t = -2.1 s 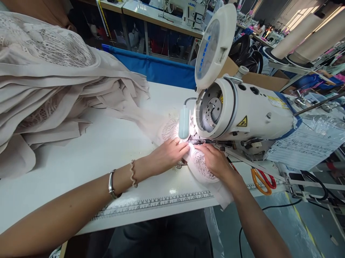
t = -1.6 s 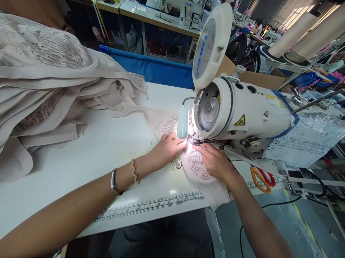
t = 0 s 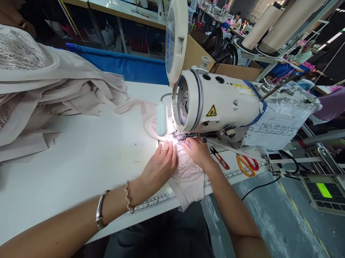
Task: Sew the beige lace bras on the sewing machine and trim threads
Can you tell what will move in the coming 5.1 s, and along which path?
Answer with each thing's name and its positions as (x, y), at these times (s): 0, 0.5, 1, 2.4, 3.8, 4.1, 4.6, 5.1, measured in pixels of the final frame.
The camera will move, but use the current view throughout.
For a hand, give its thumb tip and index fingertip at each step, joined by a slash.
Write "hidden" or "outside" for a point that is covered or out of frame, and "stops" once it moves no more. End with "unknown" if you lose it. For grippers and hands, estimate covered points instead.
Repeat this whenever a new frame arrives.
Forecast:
beige lace bra: (180, 154) (180, 154) (179, 152) (168, 161) (154, 169) (156, 169) (156, 166) (149, 142)
left hand: (173, 157)/(176, 145) (172, 157)/(175, 146) (172, 156)/(176, 146) (162, 142)/(172, 143) (167, 146)/(167, 154) (164, 145)/(167, 152) (167, 146)/(170, 152) (168, 145)/(172, 151)
right hand: (183, 143)/(186, 147) (184, 143)/(183, 144) (186, 143)/(183, 143) (186, 145)/(177, 142) (187, 146)/(177, 151) stops

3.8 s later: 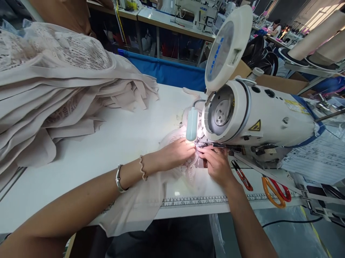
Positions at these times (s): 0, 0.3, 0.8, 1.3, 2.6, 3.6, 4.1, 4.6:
beige lace bra: (172, 171) (175, 171) (175, 168) (172, 143) (171, 136) (171, 129) (169, 126) (169, 125)
red and black thread snips: (243, 176) (243, 176) (243, 176) (243, 176) (243, 176) (224, 154) hidden hidden
left hand: (189, 150)/(187, 158) (186, 149)/(187, 156) (189, 150)/(190, 157) (190, 150)/(193, 156) (187, 148)/(192, 152) (185, 141)/(187, 146) (186, 142)/(186, 146) (182, 133)/(184, 131)
right hand: (208, 155)/(197, 157) (208, 154)/(197, 156) (207, 155)/(196, 155) (207, 155)/(195, 155) (208, 154)/(198, 156) (227, 155)/(223, 154) (218, 130)/(210, 130) (215, 140)/(214, 143)

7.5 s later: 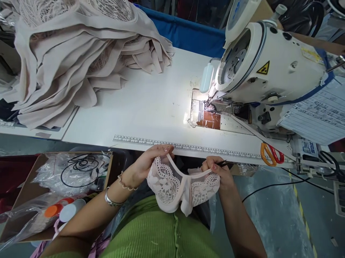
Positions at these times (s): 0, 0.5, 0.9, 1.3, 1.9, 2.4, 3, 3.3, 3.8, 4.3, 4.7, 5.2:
beige lace bra: (184, 189) (186, 193) (203, 182) (195, 172) (189, 173) (189, 170) (195, 177) (195, 178) (197, 177) (194, 173) stops
red and black thread snips: (222, 164) (223, 193) (213, 195) (214, 176) (234, 186) (232, 179) (218, 184) (220, 184) (222, 180) (219, 177) (220, 175) (218, 173)
left hand: (173, 151)/(162, 156) (194, 153)/(188, 155) (199, 190)/(205, 182) (192, 179)/(190, 182) (171, 160)/(170, 161) (170, 157)/(168, 158) (197, 192)/(200, 182) (200, 176)/(197, 184) (195, 174)/(193, 181) (202, 174)/(200, 176) (205, 170)/(199, 174) (201, 167)/(199, 173)
right hand: (211, 164)/(216, 173) (206, 197)/(215, 202) (202, 185)/(204, 197) (212, 173)/(200, 171) (220, 181)/(219, 185) (218, 171)/(217, 172) (205, 181)/(208, 187) (203, 181)/(213, 177) (207, 174)/(210, 180) (204, 171)/(210, 171) (215, 169)/(208, 174) (206, 167)/(204, 171)

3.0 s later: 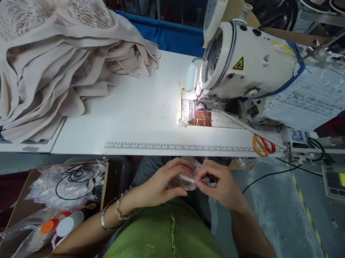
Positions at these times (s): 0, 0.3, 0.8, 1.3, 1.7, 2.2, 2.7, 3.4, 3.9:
red and black thread snips: (210, 180) (212, 180) (214, 176) (211, 173) (213, 171) (210, 170) (206, 172) (203, 177) (206, 170)
left hand: (189, 190)/(193, 180) (193, 174)/(190, 182) (188, 173)/(187, 180) (195, 172)/(193, 174) (196, 167)/(193, 172) (193, 165)/(192, 171) (190, 164)/(193, 169) (190, 164)/(194, 164) (190, 165)/(193, 168)
right hand: (198, 179)/(201, 184) (196, 179)/(205, 173) (200, 172)/(203, 177) (196, 169)/(202, 168) (206, 165)/(202, 172) (198, 165)/(197, 169) (193, 167)/(196, 170) (194, 168)/(192, 171) (193, 165)/(193, 169)

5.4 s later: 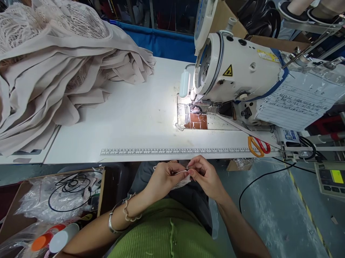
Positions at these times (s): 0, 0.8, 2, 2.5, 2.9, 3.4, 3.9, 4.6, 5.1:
red and black thread snips: (198, 171) (199, 170) (205, 174) (199, 175) (198, 173) (196, 169) (233, 192) (229, 164) (188, 181)
left hand: (189, 171)/(189, 180) (189, 171)/(188, 164) (190, 172)/(190, 175) (188, 173)/(189, 176) (189, 173)/(189, 179) (192, 170)/(185, 167) (159, 175)/(160, 179) (163, 173)/(162, 175) (171, 175)/(168, 178)
right hand: (188, 168)/(190, 167) (188, 168)/(189, 172) (194, 168)/(193, 174) (189, 172)/(189, 172) (188, 169)/(189, 170) (185, 167)/(189, 173) (223, 183)/(219, 188) (219, 161)/(218, 164) (193, 172)/(183, 175)

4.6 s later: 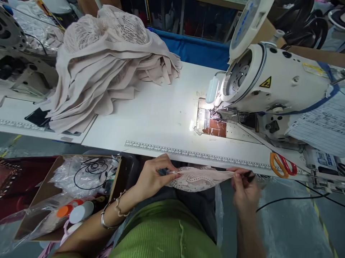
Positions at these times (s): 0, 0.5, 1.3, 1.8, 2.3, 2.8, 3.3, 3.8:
beige lace bra: (198, 179) (193, 184) (149, 183) (138, 165) (136, 163) (140, 163) (136, 165) (136, 164)
red and black thread snips: (249, 177) (203, 186) (204, 172) (175, 156) (173, 160) (176, 165) (176, 165) (174, 163)
right hand: (237, 172)/(236, 175) (209, 178)/(199, 179) (191, 167)/(187, 175) (174, 156)/(174, 156) (181, 154)/(173, 153) (181, 158)/(174, 154) stops

